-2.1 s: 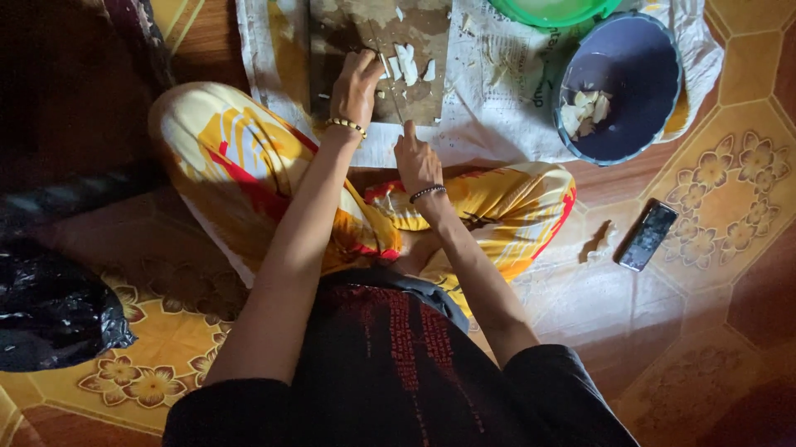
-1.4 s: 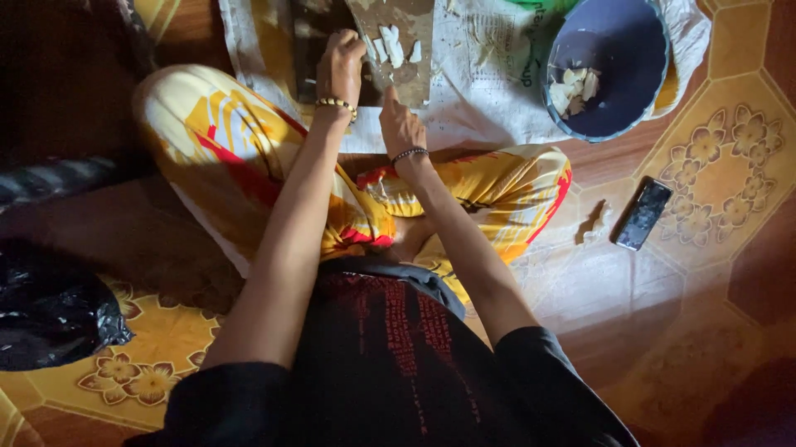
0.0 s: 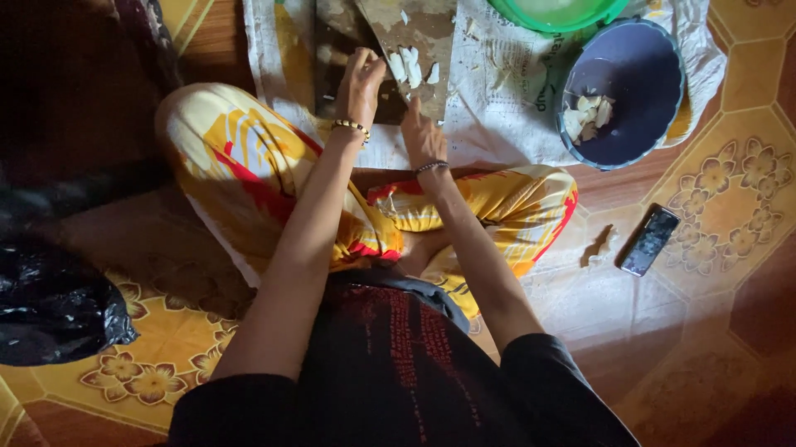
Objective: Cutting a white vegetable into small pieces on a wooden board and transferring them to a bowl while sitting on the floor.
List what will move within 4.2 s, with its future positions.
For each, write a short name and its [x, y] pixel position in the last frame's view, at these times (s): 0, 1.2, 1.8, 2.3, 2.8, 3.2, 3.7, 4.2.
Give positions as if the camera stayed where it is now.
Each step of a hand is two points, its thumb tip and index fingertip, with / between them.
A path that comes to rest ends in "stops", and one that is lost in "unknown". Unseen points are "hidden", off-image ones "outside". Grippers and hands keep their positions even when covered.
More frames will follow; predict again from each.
large knife with red and black handle: [402, 87] [404, 102] [391, 93] [395, 89] [393, 103] [392, 104] [392, 95] [392, 95]
right hand: [409, 116]/[413, 103] [410, 134]/[417, 120] [403, 131]/[405, 120] [400, 121]/[402, 114] [400, 139]/[402, 126] [400, 138]/[401, 127] [396, 126]/[398, 120] [396, 135]/[400, 120]

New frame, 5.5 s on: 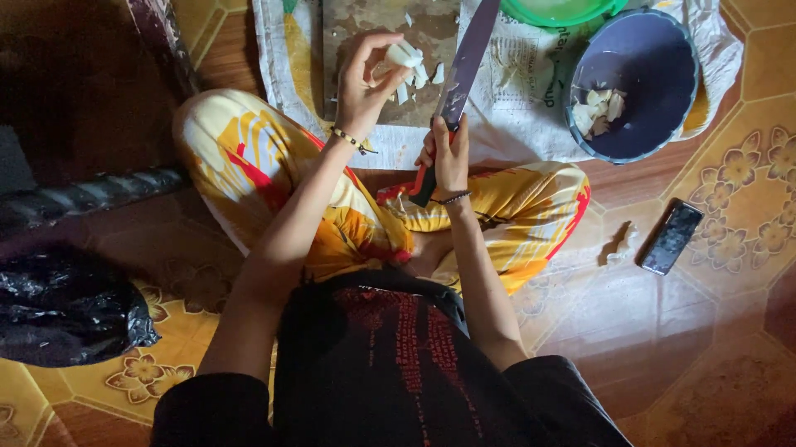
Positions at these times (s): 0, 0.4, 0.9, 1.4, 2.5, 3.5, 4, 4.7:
large knife with red and black handle: [458, 93] [439, 100] [404, 104] [399, 110] [390, 101] [387, 85] [396, 86] [380, 76]
white vegetable chunk: [400, 55] [391, 49] [371, 64] [380, 60] [378, 56] [378, 58] [375, 61] hidden
left hand: [413, 72]/[399, 41] [394, 61]/[382, 41] [364, 73]/[368, 62] [367, 69]/[378, 56] [366, 68]/[375, 54] [366, 71]/[374, 57] stops
right hand: [438, 121]/[438, 120] [423, 139]/[427, 133] [406, 141]/[415, 128] [402, 146]/[409, 134] [396, 141]/[400, 128] [389, 119]/[393, 106] [399, 119]/[403, 105] [384, 111]/[388, 97]

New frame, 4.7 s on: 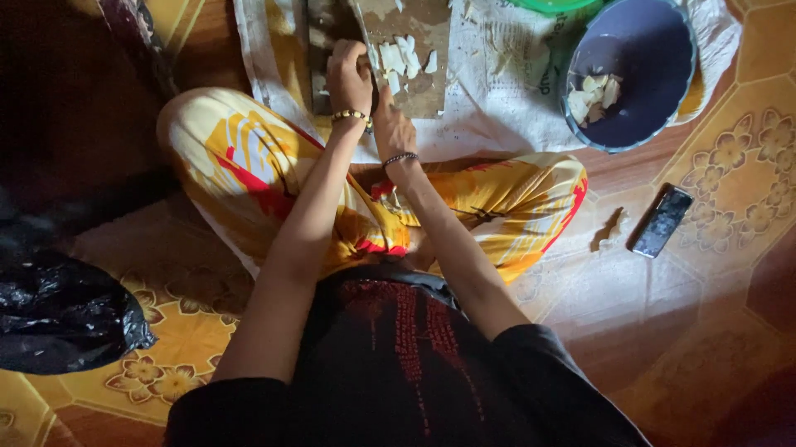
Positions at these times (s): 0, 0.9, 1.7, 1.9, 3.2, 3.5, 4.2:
large knife with red and black handle: [378, 72] [431, 90] [447, 95] [454, 104] [425, 98] [521, 38] [601, 106]
pile of white vegetable slices: [399, 60] [399, 60] [399, 60] [399, 60] [408, 51] outside outside
left hand: [361, 68]/[366, 53] [364, 70]/[362, 45] [632, 85]/[608, 73] unknown
right hand: [383, 109]/[387, 94] [425, 124]/[422, 113] [445, 142]/[445, 125] [450, 138]/[444, 127] [429, 127]/[429, 127] [515, 59]/[515, 59] [593, 139]/[580, 127]

